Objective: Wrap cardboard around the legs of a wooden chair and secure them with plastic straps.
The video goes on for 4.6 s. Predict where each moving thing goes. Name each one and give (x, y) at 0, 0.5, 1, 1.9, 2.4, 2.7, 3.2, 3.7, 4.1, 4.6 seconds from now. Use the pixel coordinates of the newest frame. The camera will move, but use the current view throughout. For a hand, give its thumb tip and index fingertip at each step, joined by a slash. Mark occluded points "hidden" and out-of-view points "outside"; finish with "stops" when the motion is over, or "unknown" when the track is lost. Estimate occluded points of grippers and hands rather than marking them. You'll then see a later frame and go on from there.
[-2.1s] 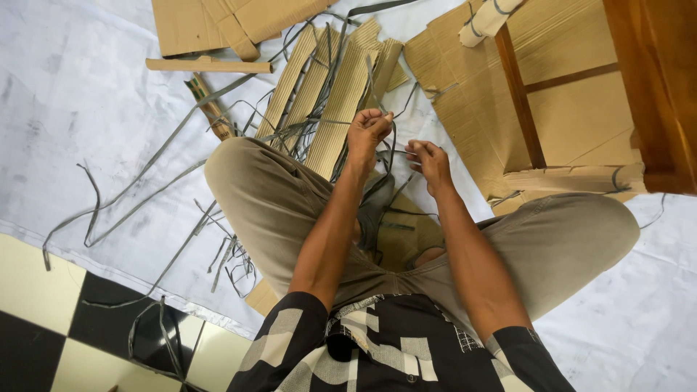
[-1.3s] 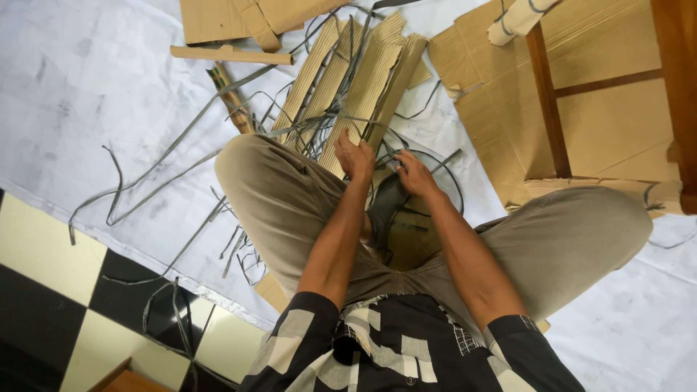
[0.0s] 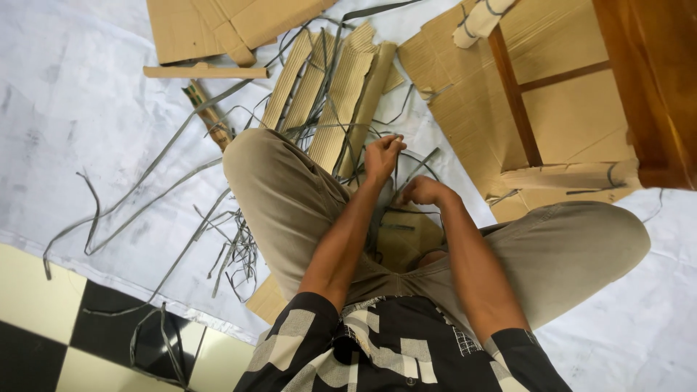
grey plastic strap: (396, 172) (444, 173) (494, 196) (618, 195) (607, 198) (578, 171) (577, 203) (548, 209) (555, 210) (556, 207)
left hand: (400, 142)/(404, 142) (459, 156)/(462, 153) (497, 198)/(497, 195) (560, 192)/(595, 171) (571, 177)/(598, 168) (571, 169)/(576, 167) (555, 192)/(557, 188) (552, 205)/(546, 196) (550, 207)/(540, 205) (546, 212)/(542, 205)
right hand: (402, 198)/(400, 200) (447, 178)/(445, 180) (501, 185)/(498, 187) (618, 198)/(618, 193) (622, 201)/(623, 187) (611, 201)/(605, 200) (585, 214)/(585, 209) (545, 222)/(545, 214) (544, 224)/(543, 219) (537, 223)/(533, 221)

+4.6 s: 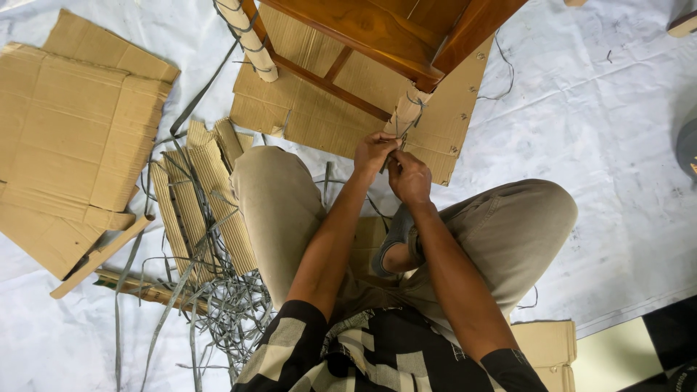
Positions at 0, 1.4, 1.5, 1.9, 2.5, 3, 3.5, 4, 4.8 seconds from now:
grey plastic strap: (400, 136) (396, 132) (397, 131) (399, 129) (401, 124) (403, 127) (400, 130) (405, 118) (405, 122)
left hand: (403, 143)/(399, 140) (391, 144)/(392, 141) (392, 142)/(392, 139) (399, 134)/(397, 134) (398, 131)/(399, 135) (402, 140)/(405, 132) (394, 134)/(393, 133) (380, 130)/(381, 128) (395, 145)/(398, 143)
right hand: (393, 160)/(389, 161) (403, 140)/(398, 134) (405, 142)/(397, 135) (405, 138)/(401, 135) (403, 134)/(402, 137) (409, 136)/(406, 137) (413, 134)/(408, 130) (429, 125)/(424, 125) (415, 130)/(409, 125)

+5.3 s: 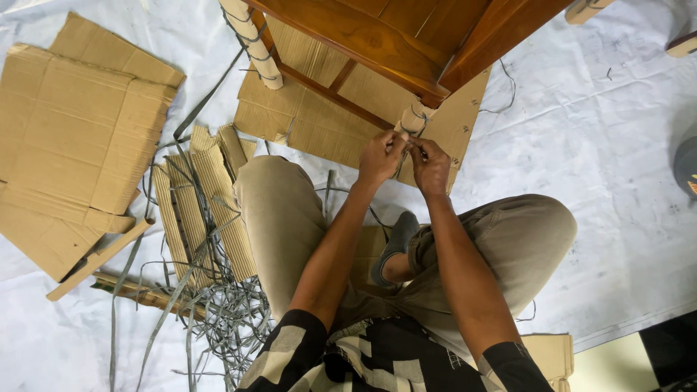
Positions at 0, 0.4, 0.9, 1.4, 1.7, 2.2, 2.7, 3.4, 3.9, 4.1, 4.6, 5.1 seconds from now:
grey plastic strap: (409, 136) (409, 134) (412, 132) (408, 135) (407, 134) (412, 137) (409, 142) (409, 139) (410, 137) (410, 138) (408, 144) (396, 129)
left hand: (404, 140)/(404, 143) (405, 139)/(404, 137) (408, 141)/(407, 139) (405, 143)/(405, 136) (406, 143)/(406, 138) (403, 130)/(403, 127) (406, 133)/(406, 128) (408, 141)/(407, 139) (410, 141)/(407, 139) (410, 143)/(405, 141) (406, 147)/(399, 147) (377, 171)/(375, 170)
right hand: (411, 145)/(408, 140) (411, 146)/(408, 139) (416, 144)/(413, 138) (413, 148)/(409, 141) (413, 149)/(409, 142) (418, 150)/(419, 149) (405, 161)/(404, 158) (404, 168)/(401, 168) (402, 172)/(401, 173) (402, 177)/(401, 177) (393, 194)/(393, 191) (385, 199)/(385, 196)

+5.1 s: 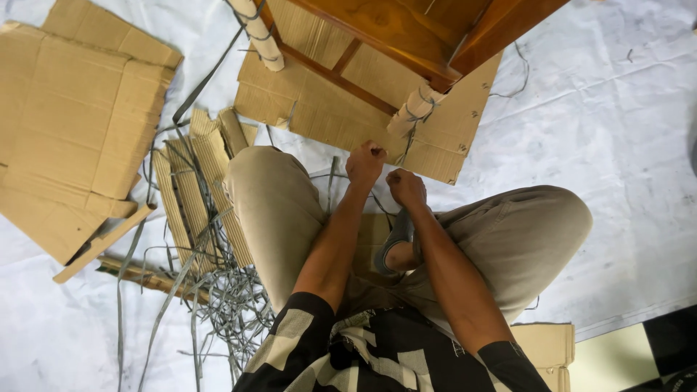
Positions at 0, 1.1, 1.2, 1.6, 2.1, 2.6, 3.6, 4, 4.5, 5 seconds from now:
grey plastic strap: hidden hidden hidden (258, 209) (259, 189) (263, 186) (266, 176) (265, 179) (259, 178) (259, 178)
curled brown cardboard strip: (234, 135) (234, 135) (234, 135) (234, 135) (234, 135) (234, 135) (234, 135) (234, 135) (234, 135) (204, 184)
left hand: (382, 152)/(379, 151) (304, 198)/(300, 196) (295, 202)/(291, 202) (276, 216)/(274, 217) (260, 180)/(255, 178) (278, 181)/(271, 176) (294, 188)/(291, 184) (295, 202)/(296, 201) (274, 229)/(266, 227) (255, 238)/(243, 235)
right hand: (389, 180)/(390, 178) (328, 200)/(325, 197) (322, 202)/(319, 199) (315, 204)/(311, 203) (288, 186)/(286, 184) (282, 196)/(283, 196) (305, 200)/(305, 197) (308, 209)/(309, 208) (293, 230)/(292, 229) (297, 235)/(296, 233)

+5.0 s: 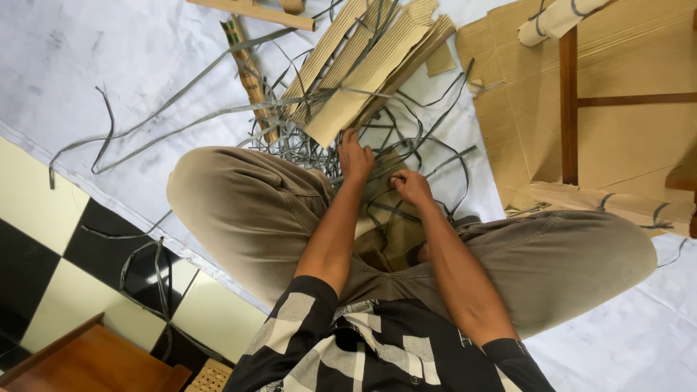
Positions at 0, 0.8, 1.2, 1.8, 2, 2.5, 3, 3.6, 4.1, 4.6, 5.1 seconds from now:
thin grey plastic strap: hidden hidden hidden hidden hidden (475, 159) (449, 190) (467, 199) (487, 215) (490, 225) (506, 239)
wide corrugated cardboard strip: (368, 76) (365, 71) (365, 71) (359, 71) (379, 66) stops
curled brown cardboard strip: (400, 73) (396, 73) (396, 73) (392, 77) (396, 77) (426, 83) stops
left hand: (366, 149)/(358, 135) (342, 159)/(323, 153) (344, 148)/(331, 148) (331, 133)/(331, 133) (369, 117)/(379, 117) (477, 147)/(485, 148) (449, 175)/(451, 177) (465, 199)/(463, 202) (425, 154)/(425, 156) (403, 144)/(404, 144) (468, 189)/(490, 172)
right hand: (394, 181)/(391, 178) (392, 181)/(391, 176) (394, 182)/(393, 178) (395, 182)/(392, 177) (399, 180)/(397, 176) (440, 177)/(435, 180) (460, 191)/(455, 190) (477, 195)/(474, 197) (538, 210)/(534, 210) (540, 210)/(536, 210) (546, 209)/(539, 208)

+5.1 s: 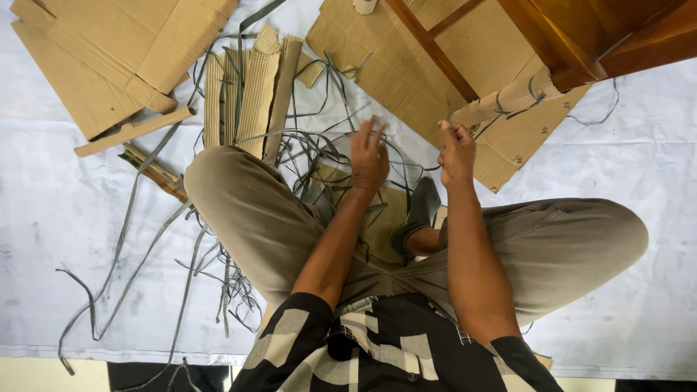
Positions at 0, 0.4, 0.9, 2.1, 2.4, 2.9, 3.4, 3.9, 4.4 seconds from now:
thin grey plastic strap: (433, 168) (426, 166) (395, 148) (446, 179) (454, 187) (447, 158) (453, 154) (484, 193) (530, 149)
left hand: (383, 148)/(385, 124) (415, 176)/(420, 170) (390, 139)/(386, 142) (355, 115)/(351, 120) (421, 136)/(413, 137) (442, 148)/(438, 149) (450, 151)/(445, 150) (444, 131)/(440, 126) (488, 104)/(525, 74)
right hand: (444, 123)/(441, 126) (448, 119)/(443, 116) (398, 157)/(399, 156) (482, 182)/(478, 186) (485, 174)/(497, 179) (451, 160)/(444, 165) (462, 154)/(455, 154) (523, 173)/(517, 172) (545, 106)/(540, 108)

